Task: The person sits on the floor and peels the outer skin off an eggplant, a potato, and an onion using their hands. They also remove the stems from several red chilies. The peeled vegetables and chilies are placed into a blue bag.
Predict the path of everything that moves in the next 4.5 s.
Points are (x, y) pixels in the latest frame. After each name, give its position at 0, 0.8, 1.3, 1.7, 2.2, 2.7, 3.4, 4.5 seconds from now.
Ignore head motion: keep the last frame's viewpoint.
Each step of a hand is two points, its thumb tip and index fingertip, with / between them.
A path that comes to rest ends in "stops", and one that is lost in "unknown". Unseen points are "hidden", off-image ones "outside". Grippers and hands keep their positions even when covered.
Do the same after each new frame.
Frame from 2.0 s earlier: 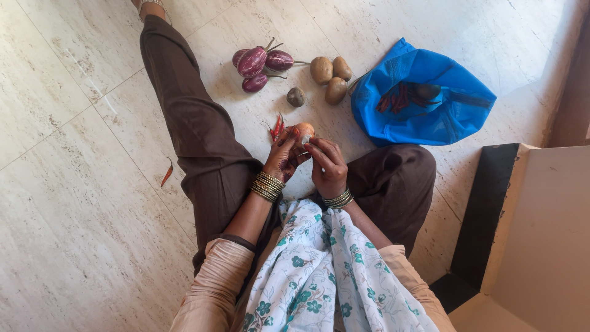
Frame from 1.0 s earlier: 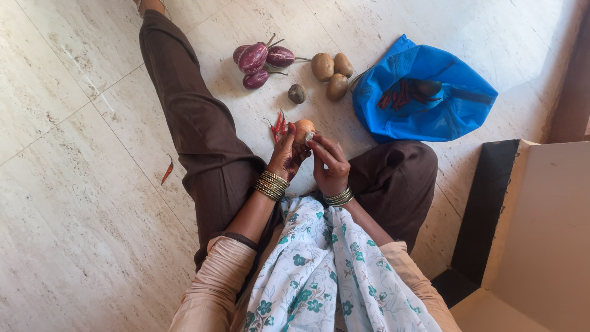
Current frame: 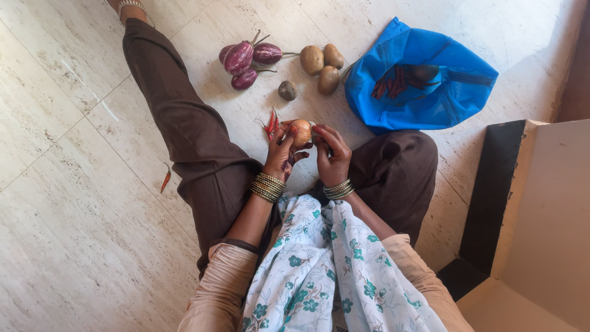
small grey-white cloth: (313, 129) (316, 130) (312, 130) (302, 133) (300, 135) (302, 135) (306, 132) (301, 137)
left hand: (292, 129)/(298, 126) (306, 140)/(302, 123) (301, 137)/(299, 127) (296, 131)/(297, 122) (291, 128)/(295, 120) stops
right hand: (317, 139)/(315, 128) (321, 139)/(317, 129) (320, 141)/(314, 131) (312, 145)/(304, 137) (310, 147)/(302, 139) (313, 146)/(304, 138) (316, 144)/(309, 135) (311, 147)/(303, 140)

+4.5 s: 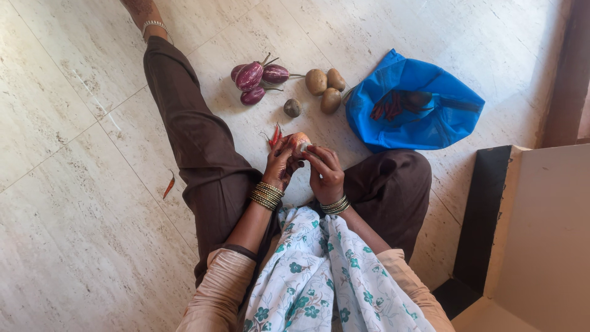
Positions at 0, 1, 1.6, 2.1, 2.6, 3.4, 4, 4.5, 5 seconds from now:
onion: (299, 144) (302, 142) (307, 144) (307, 147) (295, 138) (246, 123) (239, 137) stops
small grey-white cloth: (304, 148) (308, 142) (311, 142) (313, 142) (310, 150) (322, 145) (399, 117) (418, 111) (431, 106)
left hand: (293, 141)/(298, 137) (298, 145)/(302, 133) (302, 152)/(305, 134) (304, 155)/(305, 137) (296, 144)/(288, 130) (260, 126)/(228, 113) (356, 135)/(353, 125) (410, 105)/(407, 102) (411, 103)/(408, 108)
right hand: (313, 159)/(306, 152) (317, 154)/(311, 146) (320, 154)/(314, 146) (320, 153)/(316, 144) (316, 154)/(314, 145) (317, 143)/(314, 134) (399, 124)/(403, 111) (422, 112)/(429, 101) (433, 108)/(439, 96)

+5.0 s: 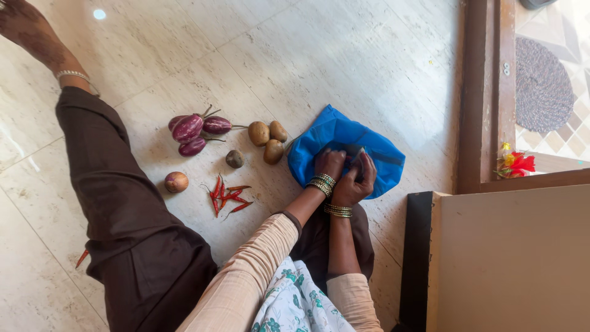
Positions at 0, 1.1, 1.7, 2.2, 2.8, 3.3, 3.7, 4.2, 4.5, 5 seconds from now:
small grey-white cloth: (357, 161) (246, 230) (251, 225) (253, 222) (250, 223) (260, 217) (254, 220) (255, 218) (256, 214) (261, 224)
left hand: (344, 155)/(342, 159) (243, 222)/(247, 212) (246, 218)/(248, 213) (253, 223)/(258, 214) (251, 221)/(256, 212) (249, 222)/(256, 210) (251, 223)/(256, 213) (251, 223)/(255, 212) stops
right hand: (359, 163)/(363, 153) (252, 238)/(245, 232) (256, 234)/(250, 228) (259, 232)/(254, 224) (257, 232)/(252, 225) (262, 226)/(258, 219) (259, 228)/(254, 221) (259, 226)/(256, 219) (260, 225)/(259, 216) (261, 223)/(259, 215)

